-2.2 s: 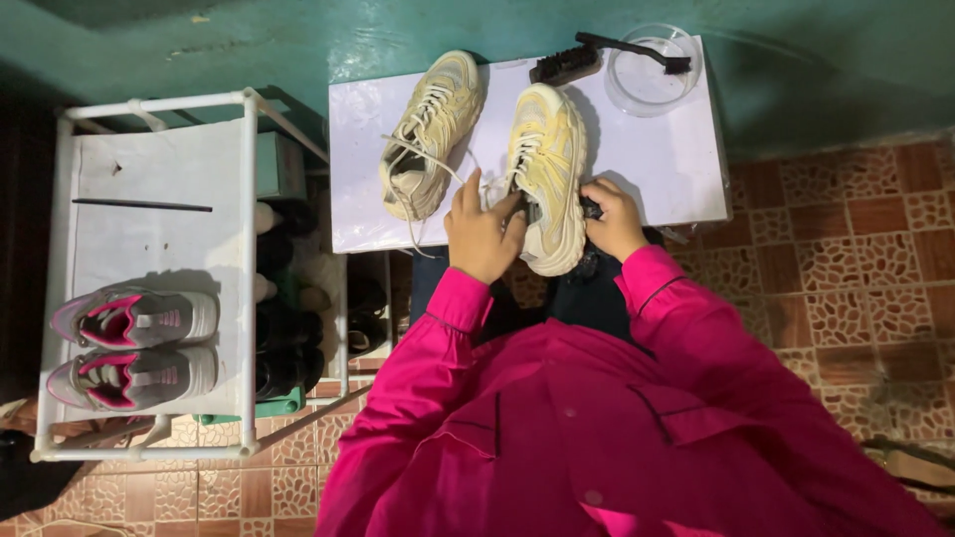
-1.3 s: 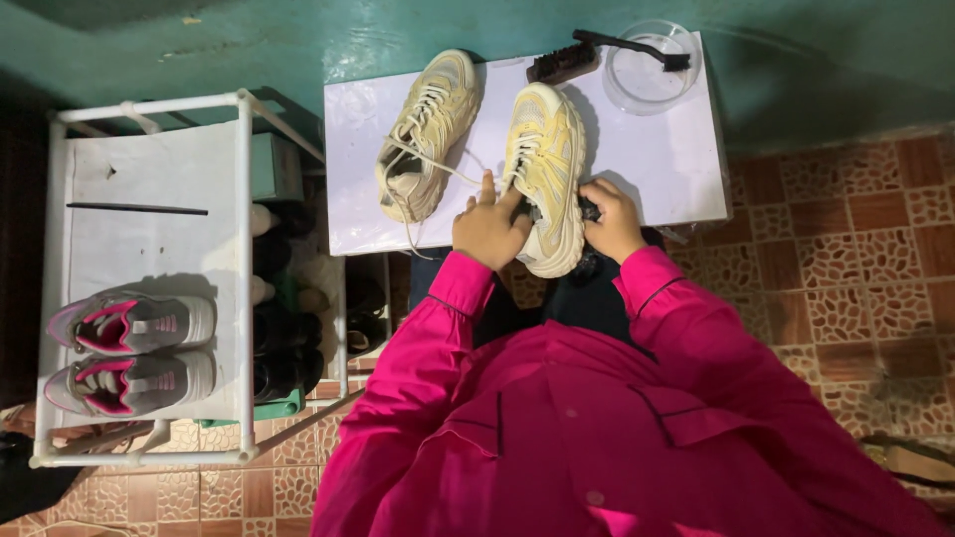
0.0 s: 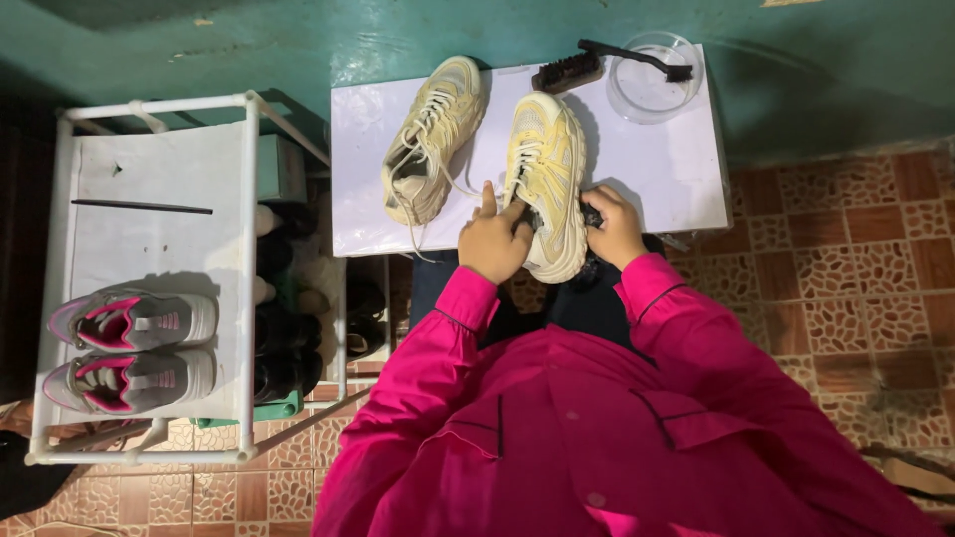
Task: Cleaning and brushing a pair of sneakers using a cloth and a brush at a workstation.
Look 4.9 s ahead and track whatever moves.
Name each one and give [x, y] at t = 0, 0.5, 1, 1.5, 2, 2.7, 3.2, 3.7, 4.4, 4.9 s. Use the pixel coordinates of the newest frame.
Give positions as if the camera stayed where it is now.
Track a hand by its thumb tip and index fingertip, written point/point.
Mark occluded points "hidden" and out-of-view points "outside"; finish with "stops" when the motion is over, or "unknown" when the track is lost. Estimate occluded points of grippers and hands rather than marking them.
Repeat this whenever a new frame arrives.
left hand: [524, 229]/[525, 204] [527, 229]/[529, 205] [530, 229]/[525, 194] [529, 206]/[529, 153] [529, 198]/[532, 175] [457, 169]/[463, 149] [509, 179]/[515, 173] [497, 179]/[502, 188] [479, 169]/[481, 180] [540, 202]/[534, 182]

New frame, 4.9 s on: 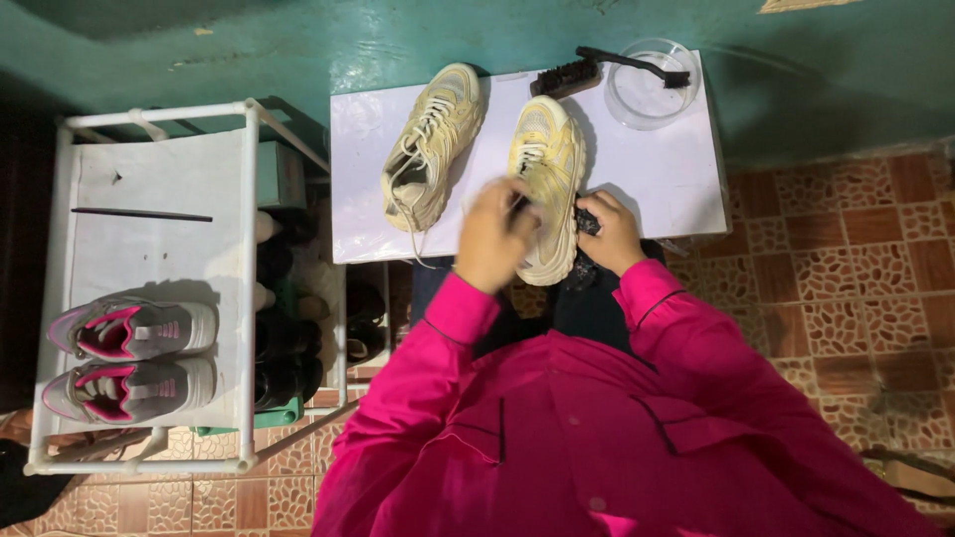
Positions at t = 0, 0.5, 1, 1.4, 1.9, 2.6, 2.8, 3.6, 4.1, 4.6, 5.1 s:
cream and yellow sneaker: [548, 188] [523, 187] [513, 188] [512, 208] [507, 190] stops
dark patterned cloth: [583, 246] [594, 232] [587, 137] [492, 134] [528, 147] [515, 148] [527, 156] [543, 173] [570, 141] [528, 123] [545, 214]
left hand: [538, 210]/[532, 190] [522, 226]/[509, 197] [532, 209]/[493, 149] [522, 210]/[465, 144] [519, 210]/[477, 145] stops
right hand: [568, 228]/[574, 205] [583, 212]/[586, 189] [594, 110]/[602, 88] [490, 108]/[485, 94] [527, 121]/[524, 113] [513, 132]/[507, 121] [528, 142]/[521, 130] [546, 166]/[533, 150] [571, 138]/[574, 110] [532, 120]/[517, 100] [550, 224]/[535, 209]

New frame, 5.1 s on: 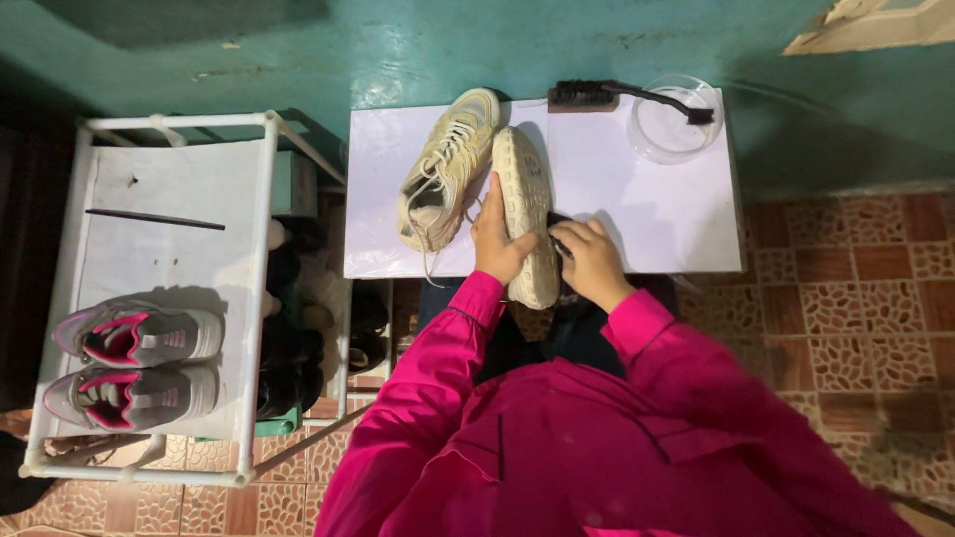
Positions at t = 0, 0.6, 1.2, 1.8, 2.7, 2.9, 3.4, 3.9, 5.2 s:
dark patterned cloth: [558, 239] [533, 182] [520, 149] [555, 246] [548, 186] [551, 208] [550, 226] [551, 225] [537, 246]
left hand: [533, 238]/[492, 171] [532, 236]/[489, 172] [529, 234]/[489, 171] [526, 226]/[501, 166] [534, 207]/[507, 160] [535, 203]/[508, 158] [534, 206]/[508, 159] [535, 205]/[507, 160] [522, 207]/[506, 167]
right hand: [562, 248]/[549, 233] [521, 171]/[520, 162] [510, 129]/[506, 120] [556, 234]/[551, 226] [547, 165]/[543, 158] [554, 187]/[552, 185] [551, 203]/[551, 221] [559, 195]/[553, 213] [521, 244]/[528, 249]

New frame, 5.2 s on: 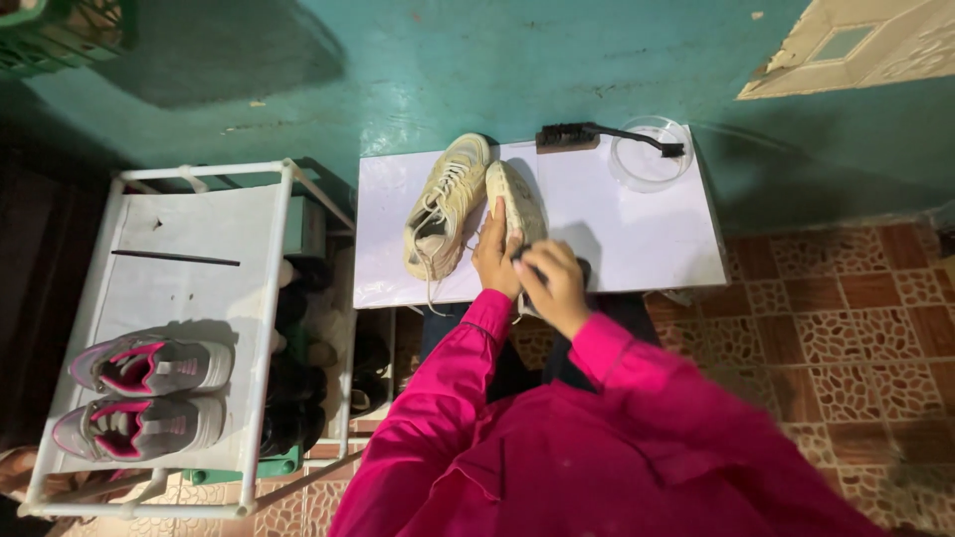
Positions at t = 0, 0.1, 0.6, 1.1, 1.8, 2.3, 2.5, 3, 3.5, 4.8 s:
dark patterned cloth: [531, 261] [549, 280] [557, 278] [562, 309] [535, 264] [526, 299] [532, 261] [530, 296] [519, 282] [557, 271]
left hand: [516, 230]/[501, 194] [519, 230]/[502, 194] [521, 228]/[499, 193] [523, 229]/[502, 196] [475, 263]/[471, 240] [470, 356]/[443, 326] [474, 342]/[447, 315] [447, 327]/[444, 309] [450, 332]/[443, 314] [575, 255]/[556, 265]
right hand: [516, 259]/[523, 264] [516, 292]/[523, 291] [509, 297]/[519, 304] [525, 332]/[536, 334] [490, 298]/[512, 305] [490, 275]/[486, 266] [489, 304]/[497, 293] [528, 233]/[531, 250] [494, 293]/[503, 278] [612, 216]/[615, 212]

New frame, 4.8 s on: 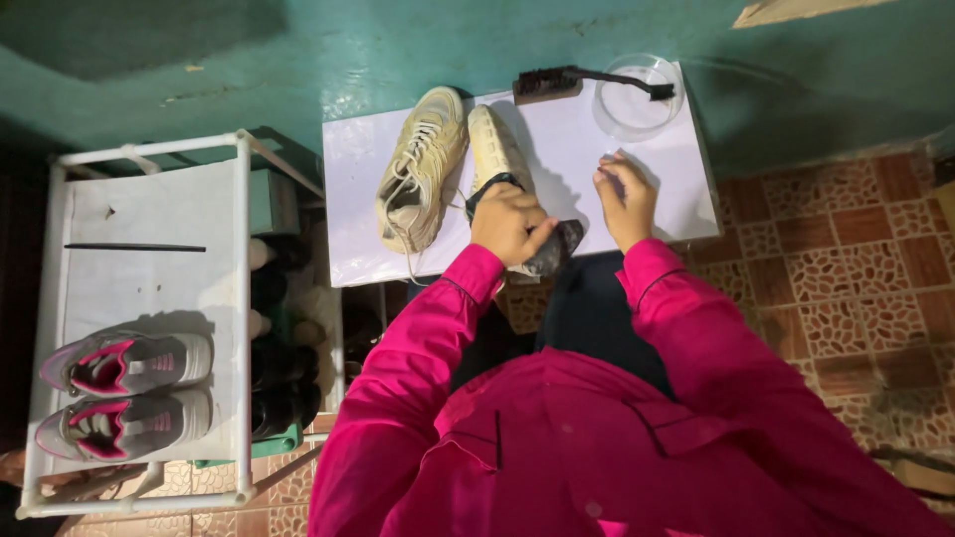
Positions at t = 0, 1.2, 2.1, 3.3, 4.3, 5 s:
cream and yellow sneaker: [500, 173] [500, 173] [500, 173] [500, 173] [498, 177] [513, 199]
dark patterned cloth: [540, 239] [514, 141] [592, 236] [623, 364] [532, 245] [528, 163]
left hand: [558, 220]/[538, 231] [494, 85]/[506, 95] [602, 224]/[594, 229] [632, 379]/[632, 338] [511, 266]/[491, 211] [500, 244]/[473, 201]
right hand: [597, 172]/[600, 168] [605, 170]/[604, 172] [603, 171]/[600, 177] [614, 354]/[558, 276] [489, 233]/[520, 159] [512, 111]/[532, 66]

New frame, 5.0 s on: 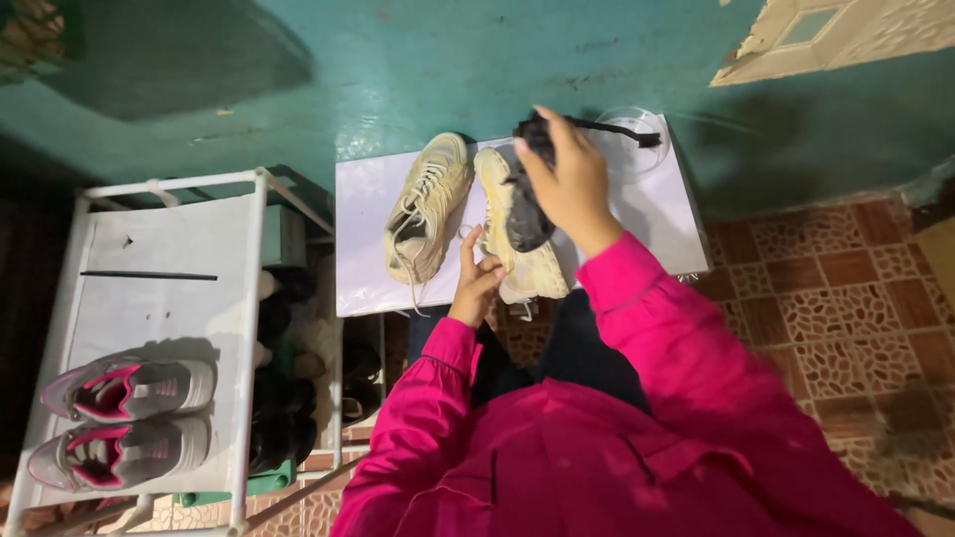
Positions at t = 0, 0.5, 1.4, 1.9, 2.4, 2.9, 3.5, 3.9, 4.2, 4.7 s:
cream and yellow sneaker: [515, 228] [497, 243] [508, 221] [512, 223] [514, 226] [516, 241] [511, 206] stops
dark patterned cloth: [531, 189] [469, 205] [488, 168] [493, 174] [515, 197] [509, 215] [513, 254] [527, 281] [527, 249] [517, 239]
left hand: [503, 269]/[477, 229] [476, 250]/[476, 223] [497, 255]/[480, 220] [505, 258]/[487, 222] [511, 266]/[491, 225] [511, 263]/[489, 222] [482, 273]/[475, 235] [500, 267]/[495, 241] [509, 267]/[509, 252] [557, 268]/[561, 239]
right hand: [517, 143]/[535, 104] [464, 184]/[465, 163] [445, 141]/[464, 140] [462, 138]/[477, 145] [499, 119]/[512, 99] [501, 181]/[493, 156] [502, 285]/[499, 263] [519, 255]/[532, 254] [529, 277]/[519, 232] [522, 273]/[510, 221]

